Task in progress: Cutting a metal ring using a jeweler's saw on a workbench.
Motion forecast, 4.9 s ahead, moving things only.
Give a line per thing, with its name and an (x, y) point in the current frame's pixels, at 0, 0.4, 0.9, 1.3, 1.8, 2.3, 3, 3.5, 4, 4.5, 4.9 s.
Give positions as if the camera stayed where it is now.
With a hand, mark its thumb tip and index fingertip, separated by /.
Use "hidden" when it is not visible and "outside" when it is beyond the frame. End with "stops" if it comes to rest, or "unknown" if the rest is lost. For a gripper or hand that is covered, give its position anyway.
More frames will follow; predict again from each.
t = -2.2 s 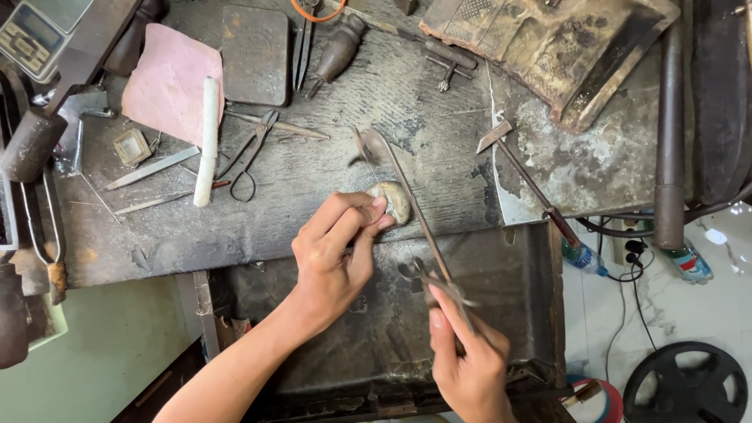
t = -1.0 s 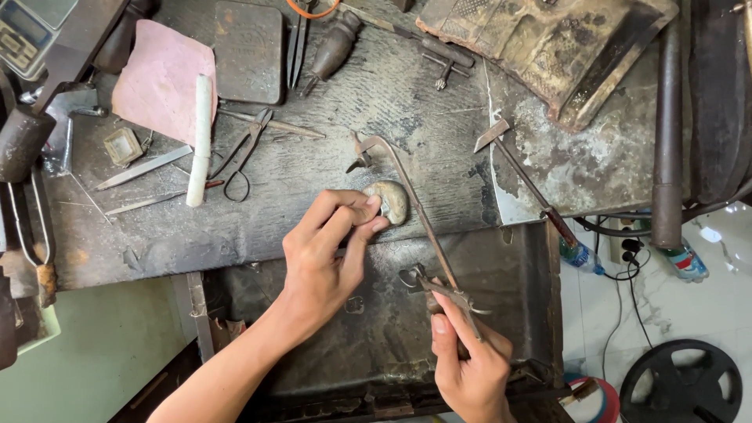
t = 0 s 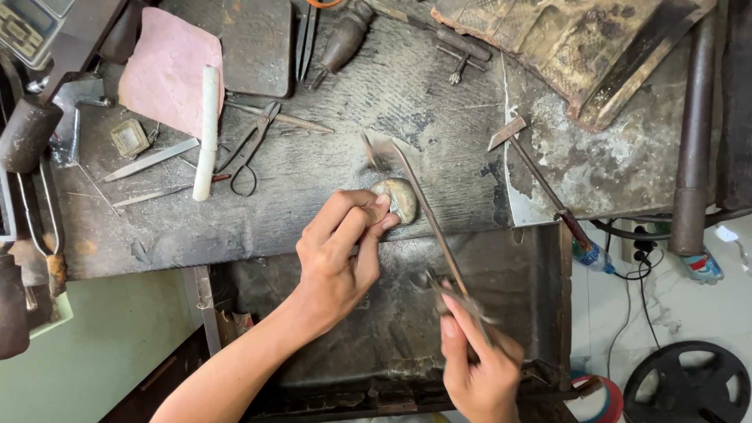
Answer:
jeweler's saw: (443, 243) (435, 228) (451, 257) (444, 243) (442, 246) (438, 236) (442, 231) (452, 255) (440, 231) (451, 257) (450, 254)
right hand: (450, 324)/(449, 299) (442, 310)/(440, 283) (456, 331)/(453, 308) (450, 322)/(449, 294) (448, 324)/(447, 298) (447, 313)/(444, 287) (447, 311)/(445, 285) (457, 327)/(456, 303) (447, 310)/(446, 283) (452, 327)/(455, 302) (454, 326)/(453, 302)

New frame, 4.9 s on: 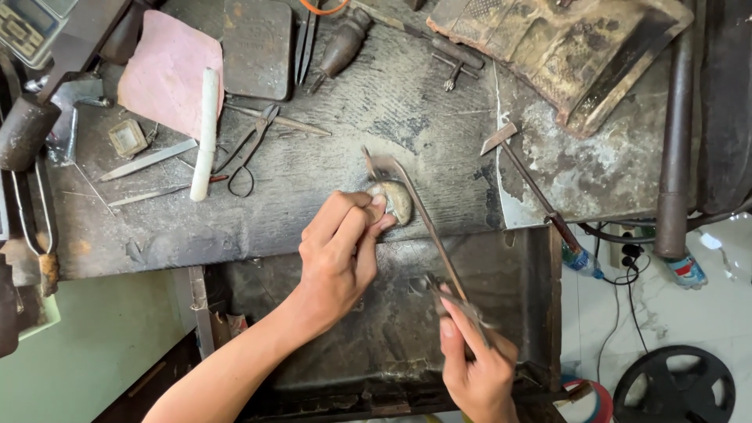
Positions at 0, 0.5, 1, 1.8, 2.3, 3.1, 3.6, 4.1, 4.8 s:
jeweler's saw: (444, 255) (436, 243) (440, 247) (436, 236) (449, 258) (433, 233) (445, 258) (433, 232) (433, 233)
right hand: (448, 326)/(447, 303) (438, 319)/(438, 292) (446, 321)/(445, 297) (435, 313)/(435, 286) (449, 328)/(449, 301) (435, 309)/(435, 285) (446, 326)/(444, 299) (434, 307)/(435, 281) (437, 309)/(435, 282)

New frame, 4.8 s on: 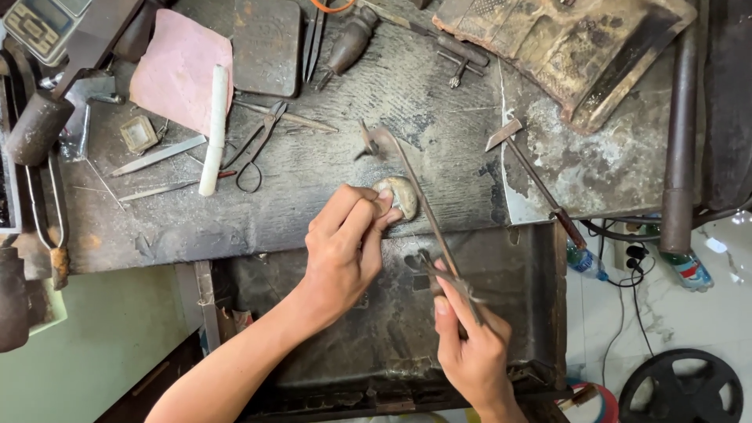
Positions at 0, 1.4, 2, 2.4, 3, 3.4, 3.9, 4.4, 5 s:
jeweler's saw: (437, 230) (440, 234) (444, 241) (438, 230) (442, 239) (436, 230) (444, 248) (443, 242) (450, 257)
right hand: (441, 306)/(440, 279) (443, 309)/(443, 282) (448, 316)/(447, 288) (440, 306)/(440, 278) (449, 314)/(446, 286) (442, 304)/(442, 276) (448, 322)/(448, 293) (451, 317)/(449, 290) (457, 328)/(455, 301)

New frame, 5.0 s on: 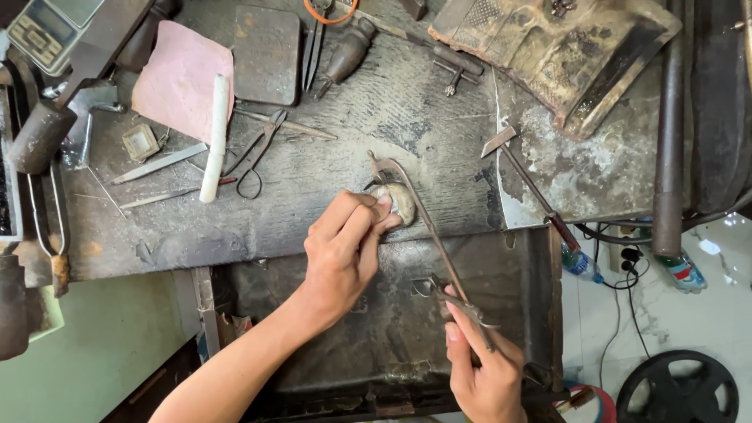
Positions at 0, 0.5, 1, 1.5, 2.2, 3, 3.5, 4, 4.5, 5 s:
jeweler's saw: (447, 260) (437, 244) (431, 231) (441, 248) (440, 253) (436, 241) (438, 245) (429, 236) (476, 225) (501, 223)
left hand: (393, 212)/(379, 223) (388, 214)/(380, 222) (389, 213)/(383, 220) (386, 212)/(380, 224) (386, 212)/(376, 228) (386, 212)/(377, 229) (387, 213)/(377, 230) (387, 213)/(380, 224) (390, 213)/(383, 211) (382, 212)/(373, 177)
right hand: (454, 330)/(452, 303) (444, 316)/(444, 288) (442, 306)/(442, 278) (449, 320)/(448, 292) (449, 320)/(448, 294) (444, 311)/(444, 284) (444, 316)/(445, 288) (442, 311)/(443, 286) (461, 315)/(467, 285) (475, 313)/(476, 283)

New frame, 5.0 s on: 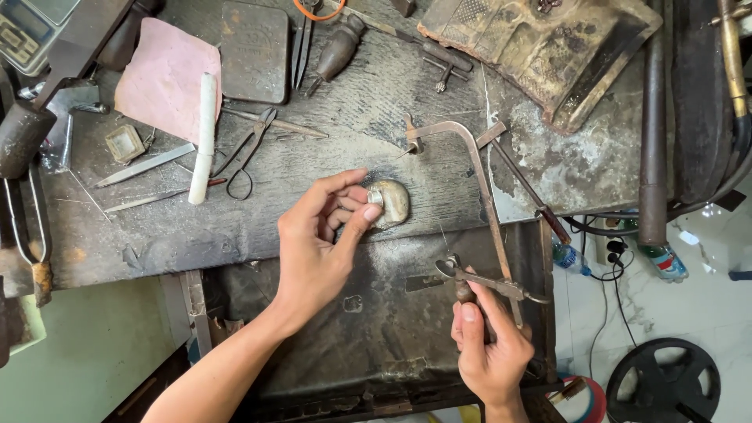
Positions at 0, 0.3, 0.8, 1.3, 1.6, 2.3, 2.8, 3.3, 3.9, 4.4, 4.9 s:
jeweler's saw: (492, 219) (483, 221) (450, 226) (400, 220) (392, 215) (395, 208) (392, 211) (405, 235) (403, 216) (406, 218) (420, 233)
left hand: (375, 210)/(365, 175) (379, 213)/(363, 175) (377, 204)/(377, 193) (378, 208)/(369, 198) (376, 208)/(374, 206) stops
right hand: (469, 308)/(469, 279) (462, 310)/(463, 283) (446, 310)/(447, 284) (426, 298)/(431, 269) (418, 290)/(424, 264) (415, 287)/(420, 268) (413, 288)/(418, 263) (428, 307)/(432, 288) (424, 293)/(422, 282) (427, 300)/(427, 287) (434, 308)/(436, 285)

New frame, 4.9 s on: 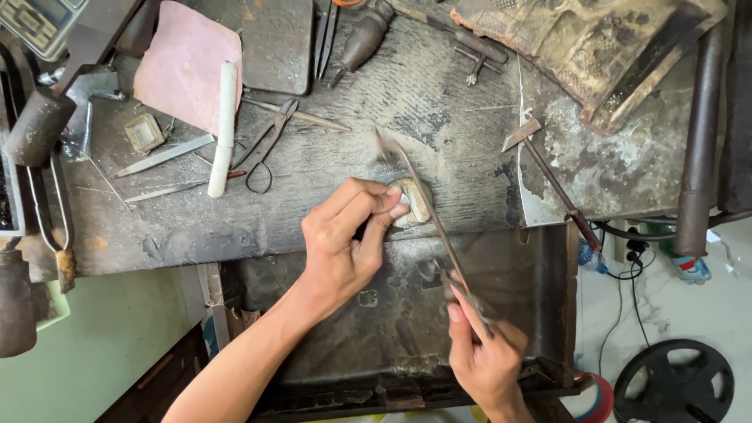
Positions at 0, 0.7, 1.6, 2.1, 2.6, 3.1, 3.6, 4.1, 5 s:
jeweler's saw: (442, 233) (429, 220) (432, 220) (428, 214) (437, 226) (430, 222) (435, 238) (420, 215) (479, 223)
left hand: (398, 201)/(394, 210) (397, 202)/(395, 210) (396, 203)/(393, 214) (396, 202)/(394, 215) (397, 203)/(394, 212) (399, 204)/(395, 213) (400, 204)/(393, 212) (402, 203)/(395, 210) (390, 208)/(397, 181)
right hand: (454, 310)/(457, 287) (446, 304)/(448, 289) (448, 305)/(451, 283) (445, 299)/(449, 275) (449, 309)/(453, 286) (447, 307)/(450, 283) (455, 320)/(459, 302) (441, 292)/(446, 273) (475, 313)/(477, 297)

